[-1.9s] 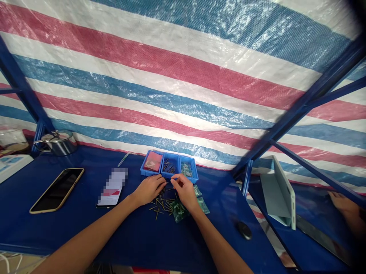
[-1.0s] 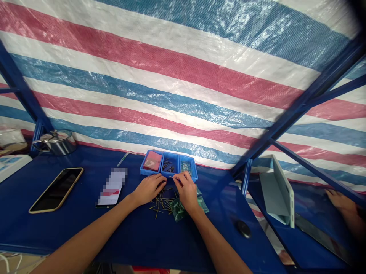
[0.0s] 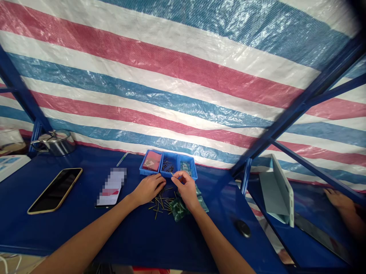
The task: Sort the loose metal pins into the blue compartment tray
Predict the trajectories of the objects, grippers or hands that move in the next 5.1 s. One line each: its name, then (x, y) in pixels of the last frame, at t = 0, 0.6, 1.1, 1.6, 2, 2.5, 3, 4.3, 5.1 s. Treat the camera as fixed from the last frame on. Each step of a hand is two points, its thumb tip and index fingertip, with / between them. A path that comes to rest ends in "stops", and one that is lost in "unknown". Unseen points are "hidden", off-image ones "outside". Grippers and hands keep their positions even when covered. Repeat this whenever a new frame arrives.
thin metal pin: hidden hidden hidden hidden (166, 187) (170, 179) (172, 176) (170, 176) (174, 173)
right hand: (173, 177)/(175, 178) (173, 176)/(171, 178) (177, 173)/(176, 181) (178, 172)/(174, 175) (168, 187)/(168, 188) (174, 179)/(172, 181) (176, 175)/(172, 175) (172, 179)/(170, 180) (177, 175)/(176, 175)

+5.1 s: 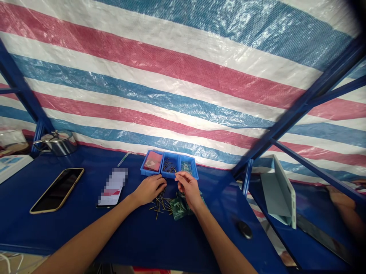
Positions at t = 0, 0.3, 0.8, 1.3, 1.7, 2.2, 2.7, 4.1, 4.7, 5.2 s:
thin metal pin: hidden hidden hidden hidden (163, 197) (168, 183) (173, 178) (173, 172) (170, 179) (170, 179)
right hand: (177, 175)/(176, 175) (177, 175)/(176, 178) (177, 174)/(177, 180) (170, 183)/(172, 185) (162, 201)/(168, 197) (170, 184)/(171, 186) (176, 177)/(176, 180) (177, 175)/(174, 172) (174, 180)/(172, 181) (174, 180)/(172, 181)

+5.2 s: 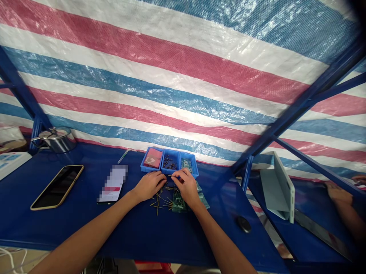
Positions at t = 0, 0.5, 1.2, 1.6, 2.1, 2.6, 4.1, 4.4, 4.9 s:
thin metal pin: hidden hidden hidden hidden hidden hidden (168, 186) (171, 177) (176, 173)
right hand: (174, 176)/(173, 177) (175, 176)/(172, 175) (176, 173)/(173, 174) (177, 174)/(172, 174) (174, 177)/(170, 177) (177, 171)/(178, 179) (168, 186)/(172, 187) (172, 177)/(175, 182) (176, 174)/(178, 175)

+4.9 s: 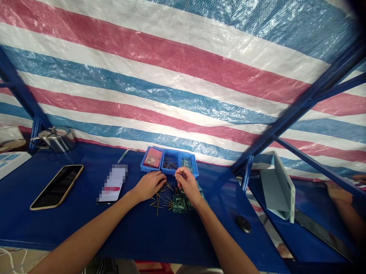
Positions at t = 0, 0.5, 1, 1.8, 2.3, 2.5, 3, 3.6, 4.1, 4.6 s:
thin metal pin: (176, 173) (174, 175) (174, 175) (176, 170) (175, 170) (173, 173) (172, 174) (171, 175) (174, 173) (169, 176)
right hand: (175, 174)/(178, 174) (174, 176)/(175, 177) (180, 170)/(178, 176) (179, 170)/(177, 173) (177, 172)/(178, 173) (176, 174)/(176, 175) (176, 175)/(174, 174) (176, 174)/(173, 174) (176, 174)/(175, 173) (173, 177)/(171, 179)

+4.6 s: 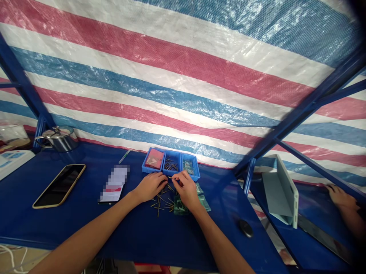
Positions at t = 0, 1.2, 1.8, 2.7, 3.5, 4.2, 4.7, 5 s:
thin metal pin: hidden hidden (168, 189) (176, 175) (174, 176) (179, 173) (177, 174) (176, 176)
right hand: (174, 179)/(172, 180) (178, 173)/(176, 177) (170, 189)/(174, 189) (180, 175)/(176, 174) (177, 177)/(174, 179) (181, 171)/(180, 179) (181, 172)/(179, 173) (180, 172)/(178, 174)

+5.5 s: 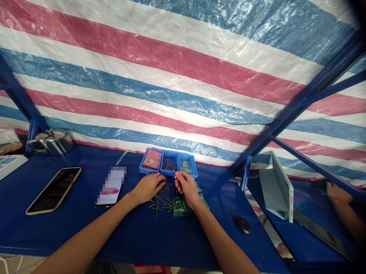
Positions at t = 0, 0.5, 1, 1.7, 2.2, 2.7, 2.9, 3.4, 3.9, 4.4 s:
thin metal pin: hidden hidden (170, 185) (169, 179) (170, 177) (170, 176) (171, 175) (172, 174) (176, 173) (174, 170)
right hand: (176, 171)/(176, 179) (175, 173)/(174, 175) (172, 186)/(171, 186) (172, 179)/(170, 179) (175, 177)/(170, 177) (175, 177)/(171, 178) (174, 176)/(171, 176) (174, 175)/(171, 176) (176, 172)/(177, 180) (179, 170)/(175, 172)

